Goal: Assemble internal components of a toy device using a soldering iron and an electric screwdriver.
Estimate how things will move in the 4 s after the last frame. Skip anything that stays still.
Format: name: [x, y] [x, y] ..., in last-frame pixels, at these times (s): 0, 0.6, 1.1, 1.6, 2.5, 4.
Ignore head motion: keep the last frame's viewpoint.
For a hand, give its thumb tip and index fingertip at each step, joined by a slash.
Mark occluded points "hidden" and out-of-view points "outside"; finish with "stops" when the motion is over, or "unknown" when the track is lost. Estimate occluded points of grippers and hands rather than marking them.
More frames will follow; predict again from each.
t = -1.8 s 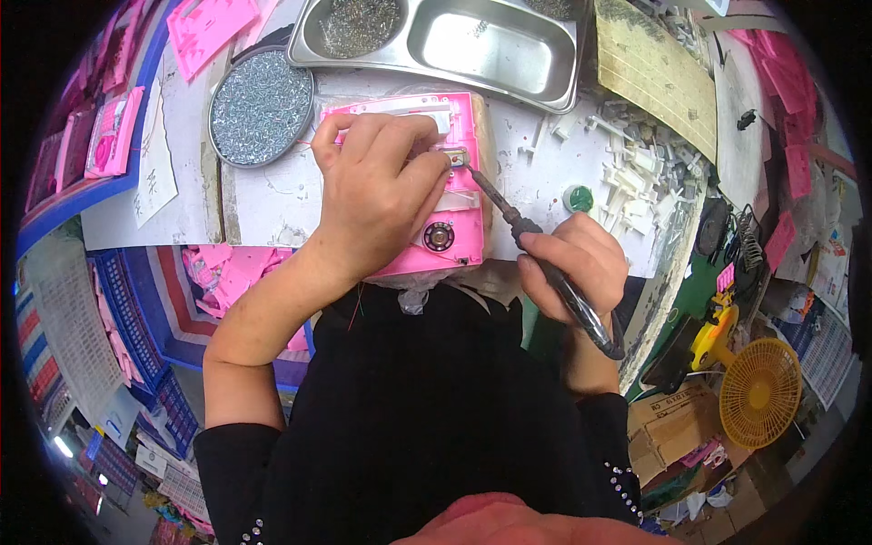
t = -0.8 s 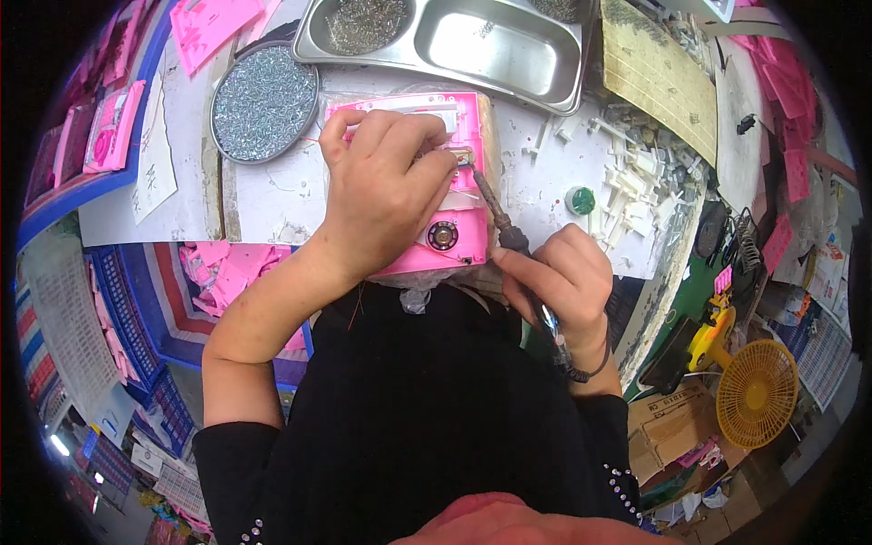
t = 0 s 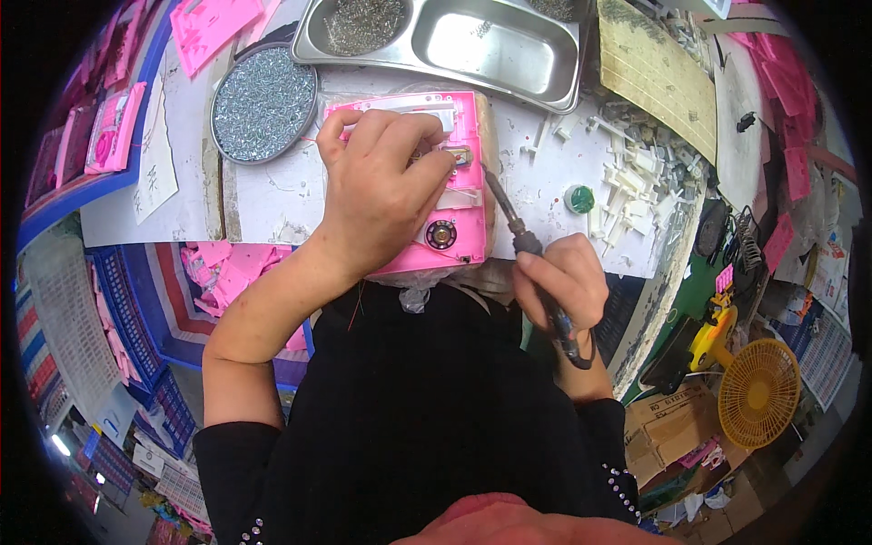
black soldering iron: [535, 262] [547, 254] [544, 253] [556, 252] [519, 163] [539, 192]
left hand: [442, 172]/[448, 161] [442, 172]/[448, 161] [443, 170]/[449, 160] [404, 169]/[395, 106] [389, 150]/[381, 138] [403, 160]/[393, 153]
right hand: [511, 262]/[518, 253] [525, 254]/[543, 232] [521, 253]/[542, 229] [534, 253]/[555, 226] [486, 182]/[511, 128] [503, 193]/[530, 159]

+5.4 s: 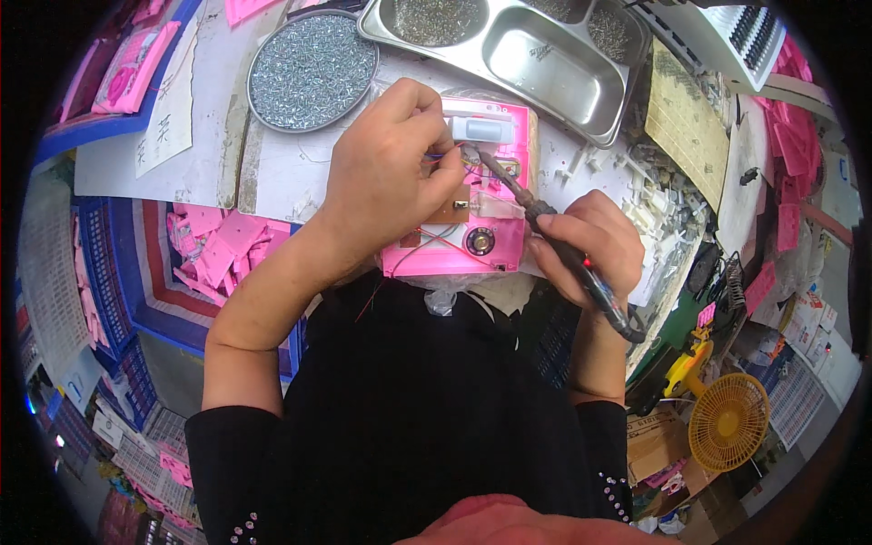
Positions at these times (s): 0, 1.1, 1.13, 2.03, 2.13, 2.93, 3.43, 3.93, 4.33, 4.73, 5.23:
black soldering iron: [557, 234] [563, 222] [563, 222] [588, 251] [589, 252] [574, 238] [617, 262] [594, 242] [542, 188] [543, 213] [583, 289]
left hand: [450, 155]/[435, 151] [452, 153]/[437, 149] [450, 153]/[438, 147] [451, 153]/[439, 149] [451, 152]/[438, 148] [451, 151]/[440, 148] [468, 235]/[480, 221] [479, 201]/[485, 189] [481, 201]/[474, 189] [478, 203]/[480, 193] [466, 222]/[474, 211]
right hand: [529, 232]/[542, 216] [534, 215]/[543, 197] [533, 215]/[543, 197] [560, 244]/[580, 230] [561, 244]/[581, 229] [545, 232]/[563, 206] [598, 262]/[626, 243] [554, 233]/[584, 199] [504, 194]/[528, 150] [517, 218]/[540, 184] [556, 282]/[557, 266]

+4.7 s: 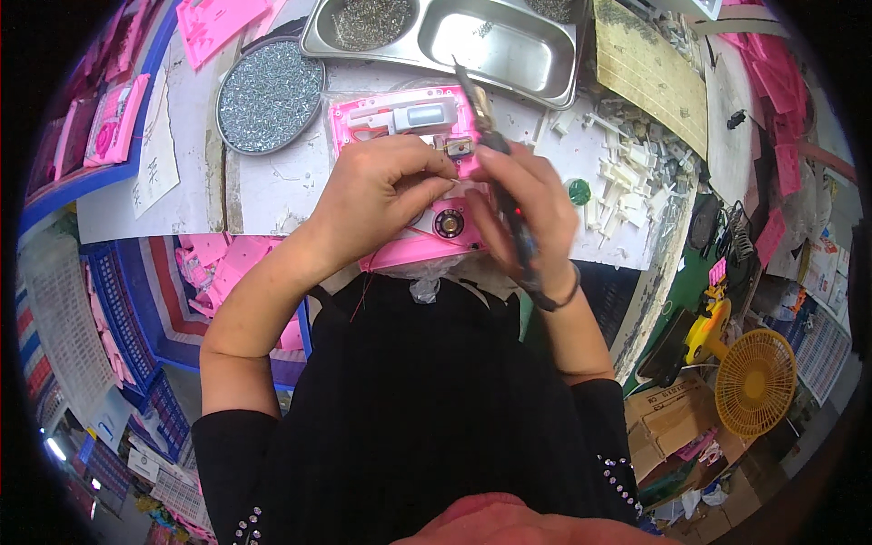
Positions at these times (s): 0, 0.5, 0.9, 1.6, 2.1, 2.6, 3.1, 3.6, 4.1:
black soldering iron: [503, 184] [561, 255] [558, 253] [547, 261] [599, 263] [587, 260] [554, 266] [550, 263] [601, 265]
left hand: [441, 187]/[441, 177] [435, 209]/[439, 196] [433, 210]/[440, 197] [435, 211]/[439, 199] [436, 214]/[444, 202] stops
right hand: [482, 195]/[489, 155] [533, 253]/[529, 236] [528, 252]/[525, 235] [523, 260]/[516, 241] [580, 263]/[581, 240] [566, 261]/[565, 239] [531, 264]/[525, 247] [524, 260]/[519, 242] [585, 267]/[586, 241]

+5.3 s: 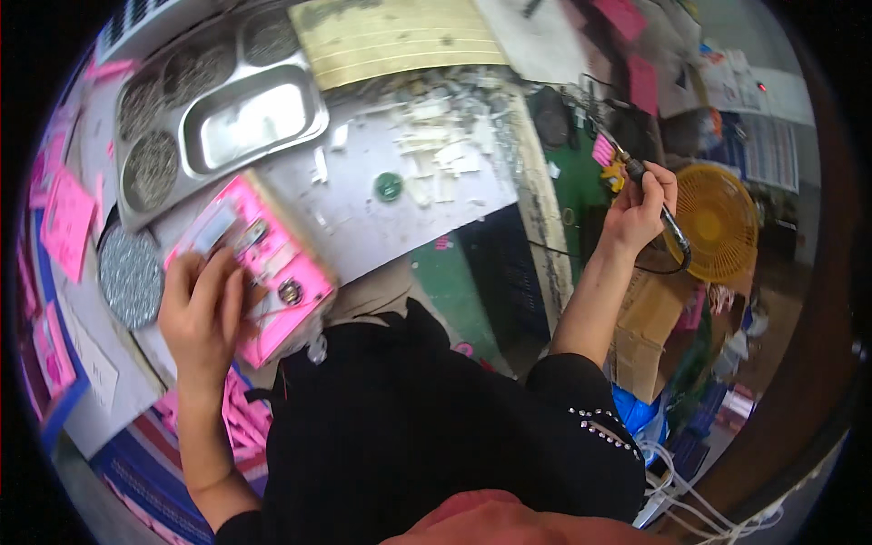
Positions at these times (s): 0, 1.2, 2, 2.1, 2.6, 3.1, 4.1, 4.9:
left hand: [235, 270]/[227, 251] [248, 299]/[240, 285] [261, 300]/[266, 274] [260, 300]/[265, 272] [267, 292]/[271, 264] [270, 302]/[270, 280] [259, 261]/[253, 229] [272, 262]/[267, 235]
right hand: [642, 172]/[642, 165] [307, 300]/[297, 273] [314, 287]/[295, 272] [316, 279]/[297, 268] [308, 291]/[293, 272] [314, 296]/[303, 288] [275, 224]/[290, 210] [283, 216]/[294, 201]

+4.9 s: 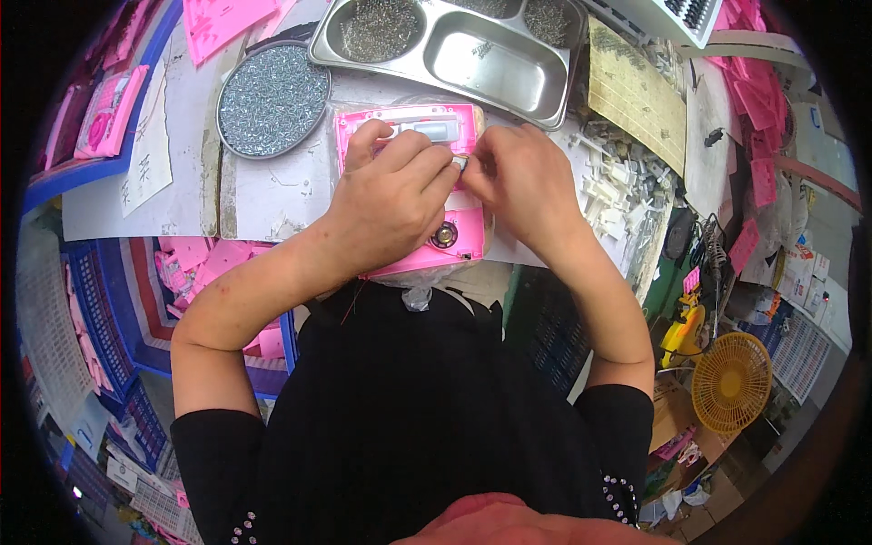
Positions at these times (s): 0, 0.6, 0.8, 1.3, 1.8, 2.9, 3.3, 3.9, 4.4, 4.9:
pink plastic back cover: hidden hidden hidden hidden hidden hidden hidden [750, 88] [470, 74] [434, 180]
left hand: [434, 196]/[450, 170] [436, 197]/[463, 165] [436, 196]/[463, 165] [409, 196]/[411, 182] [421, 197]/[439, 172] [415, 198]/[443, 171] [405, 210]/[428, 181] [418, 201]/[442, 172] [473, 170]/[480, 136] [398, 221]/[352, 130]
right hand: [469, 165]/[486, 160] [479, 195]/[478, 167] [475, 195]/[472, 168] [463, 182]/[471, 166] [481, 174]/[484, 158] [734, 80]/[730, 80] [712, 34]/[709, 36] [754, 105]/[749, 100] [469, 216]/[500, 131] [492, 239]/[511, 184]

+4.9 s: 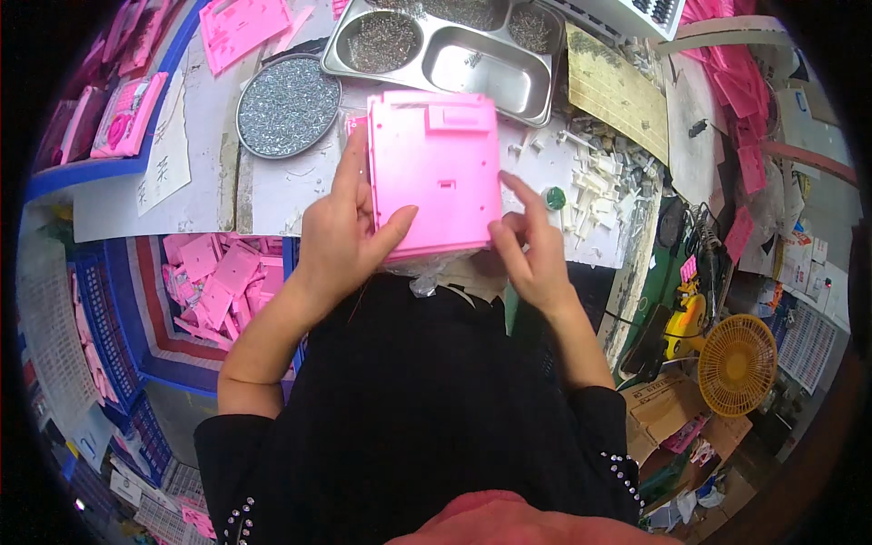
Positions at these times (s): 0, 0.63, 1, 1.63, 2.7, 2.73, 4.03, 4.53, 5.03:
pink plastic back cover: [435, 173] [420, 180] stops
left hand: [403, 210]/[361, 130] [383, 212]/[354, 153] [377, 215]/[352, 164] [364, 223]/[354, 186] [273, 110]/[269, 110] [276, 110]/[273, 111] [393, 223]/[391, 240] [365, 138]/[346, 144] [320, 119]/[299, 127]
right hand: [490, 226]/[504, 175] [469, 230]/[479, 168] [460, 230]/[474, 163] [464, 206]/[462, 160] [476, 98]/[471, 88] [474, 102]/[471, 93] [418, 238]/[425, 227] [508, 160]/[513, 152] [455, 177]/[467, 169]

